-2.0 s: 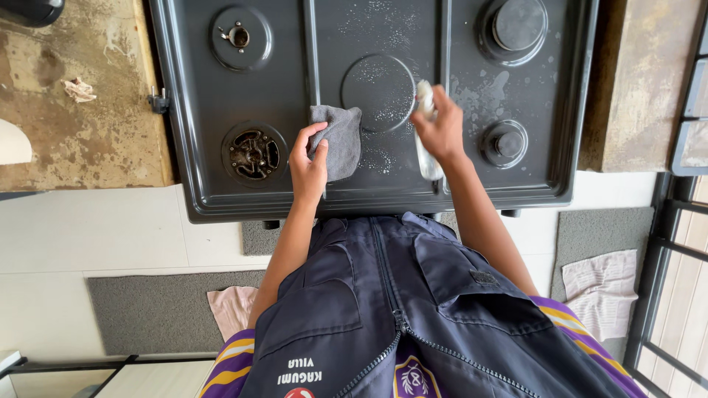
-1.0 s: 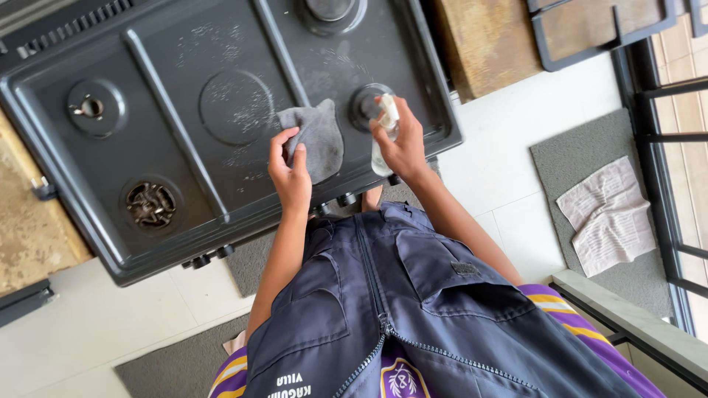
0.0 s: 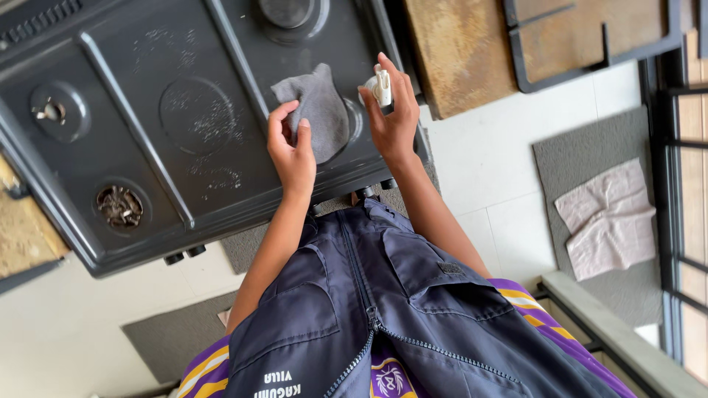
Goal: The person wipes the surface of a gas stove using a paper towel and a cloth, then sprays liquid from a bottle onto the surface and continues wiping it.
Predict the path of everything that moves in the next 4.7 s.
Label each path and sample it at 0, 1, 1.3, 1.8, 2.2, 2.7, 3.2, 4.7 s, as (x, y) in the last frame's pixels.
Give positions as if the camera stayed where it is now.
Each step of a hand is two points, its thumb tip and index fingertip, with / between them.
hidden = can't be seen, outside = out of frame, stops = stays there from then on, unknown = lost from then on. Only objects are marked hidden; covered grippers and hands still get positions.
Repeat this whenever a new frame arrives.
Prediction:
gray cloth: (317, 111) (213, 162) (210, 184) (180, 199) (191, 194) (205, 205) (237, 145) (212, 205)
clear spray bottle: (379, 91) (346, 100) stops
left hand: (305, 120)/(298, 104) (171, 184)/(155, 157) (184, 187)/(185, 172) (168, 213)/(181, 195) (166, 205)/(184, 196) (184, 215)/(186, 195) (162, 201)/(155, 197) (160, 204)/(158, 201)
right hand: (364, 87)/(384, 53) (218, 182)/(216, 159) (220, 178)/(214, 169) (198, 190)/(192, 169) (205, 166)/(217, 169) (203, 184)/(202, 183) (231, 164)/(217, 136) (209, 241)/(197, 224)

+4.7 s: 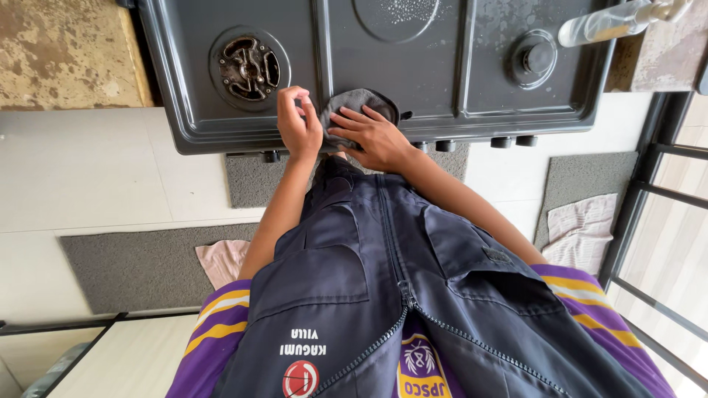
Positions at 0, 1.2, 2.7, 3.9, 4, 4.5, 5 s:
gray cloth: (361, 115) (438, 91) (434, 80) (361, 0) outside outside outside
left hand: (305, 98)/(305, 93) (351, 103)/(350, 99) (353, 99)/(353, 93) (327, 25)/(325, 21) (332, 17)/(327, 9) (339, 13)/outside (342, 7)/outside
right hand: (345, 156)/(333, 133) (413, 116)/(415, 85) (412, 114)/(411, 79) (343, 40)/(336, 2) (344, 24)/outside outside outside

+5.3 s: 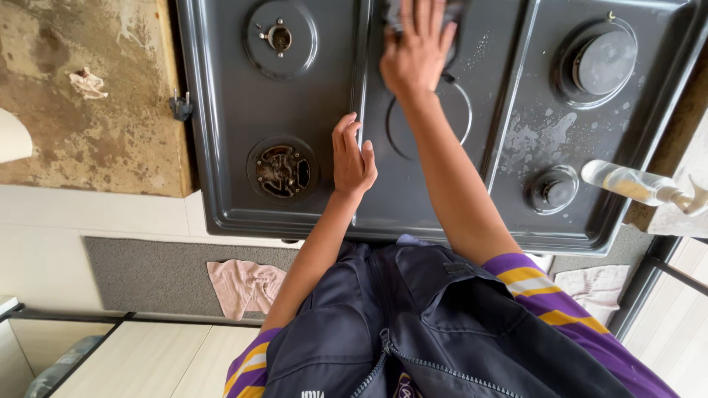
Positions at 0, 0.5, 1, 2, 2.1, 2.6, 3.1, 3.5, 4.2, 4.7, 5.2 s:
gray cloth: (420, 15) (402, 20) (496, 25) (475, 33) (473, 34) (468, 38) (441, 44) (462, 109) (474, 57) (498, 41) (489, 51)
left hand: (367, 142)/(360, 125) (367, 138)/(361, 123) (364, 135)/(358, 121) (364, 129)/(359, 118) stops
right hand: (392, 30)/outside (388, 43)/(391, 6) (457, 47)/(475, 9) unknown

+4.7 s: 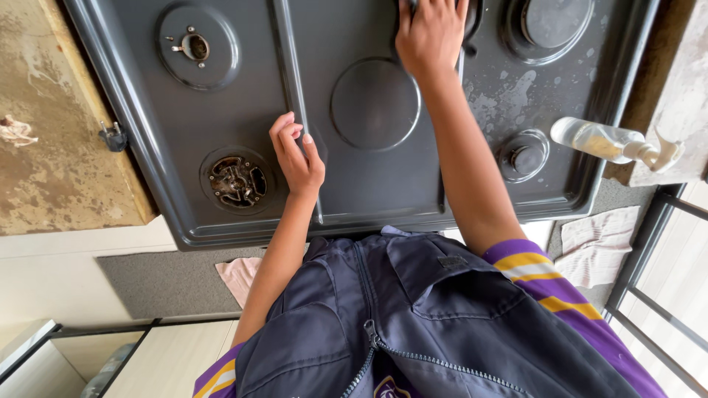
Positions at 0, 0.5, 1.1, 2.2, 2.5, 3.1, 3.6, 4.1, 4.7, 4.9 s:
gray cloth: (442, 11) (436, 23) (415, 170) (435, 183) (441, 161) (450, 181) (447, 179) (436, 167) (386, 218) (438, 206)
left hand: (307, 134)/(302, 126) (308, 136)/(304, 128) (303, 137)/(300, 132) (342, 212)/(337, 204) (343, 211)/(338, 205) (341, 210)/(336, 204) (341, 208)/(336, 203) (339, 209)/(335, 204) (321, 216)/(318, 209) (321, 219)/(316, 211)
right hand: (404, 18)/outside (396, 14)/(403, 17) (398, 191)/(400, 158) (410, 200)/(424, 169) (415, 183)/(430, 154) (426, 193)/(438, 165) (423, 193)/(436, 166) (413, 193)/(418, 163) (374, 240)/(372, 223) (415, 217)/(421, 211)

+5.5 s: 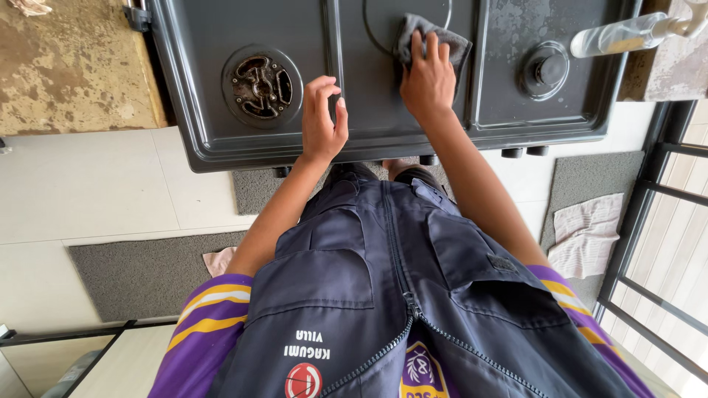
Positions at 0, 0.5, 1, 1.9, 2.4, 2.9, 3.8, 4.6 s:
gray cloth: (433, 46) (379, 2) (428, 54) outside (399, 106) (388, 58) (392, 47) (382, 108)
left hand: (340, 99)/(335, 90) (335, 109)/(332, 99) (334, 105)/(330, 98) (336, 106)/(334, 100) (338, 106)/(335, 100) (345, 107)/(342, 101) (350, 119)/(346, 110) (366, 146)/(359, 134)
right hand: (404, 71)/(412, 34) (353, 28)/outside (404, 75)/(412, 33) outside (391, 137)/(381, 113) (375, 87)/(378, 59) (370, 77)/(377, 44) (377, 133)/(373, 116)

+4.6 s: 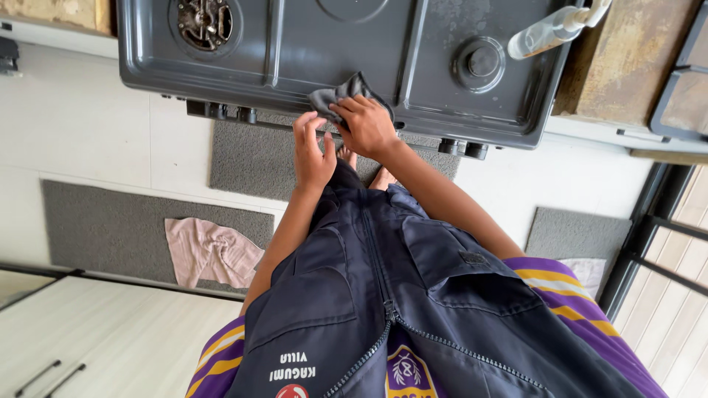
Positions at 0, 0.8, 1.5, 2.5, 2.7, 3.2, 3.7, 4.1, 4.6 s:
gray cloth: (350, 99) (312, 111) (299, 97) (330, 113) (399, 120) (490, 139) (542, 96) (535, 84) (535, 84)
small black burner cap: (481, 62) (481, 62) (481, 62) (481, 62) (481, 62) (481, 62) (481, 62) (481, 62) (377, 61)
left hand: (328, 132)/(323, 119) (284, 111)/(283, 106) (271, 102)/(272, 97) (287, 95)/(289, 91) (319, 90)/(322, 87) (396, 102)/(397, 91) (449, 113)/(448, 97) (400, 98)/(391, 71) (380, 84)/(372, 51)
right hand: (342, 122)/(340, 105) (328, 134)/(320, 114) (315, 111)/(308, 95) (339, 141)/(328, 123) (401, 143)/(398, 126) (498, 132)/(494, 136) (560, 93)/(556, 91) (561, 88)/(597, 77) (411, 97)/(418, 81)

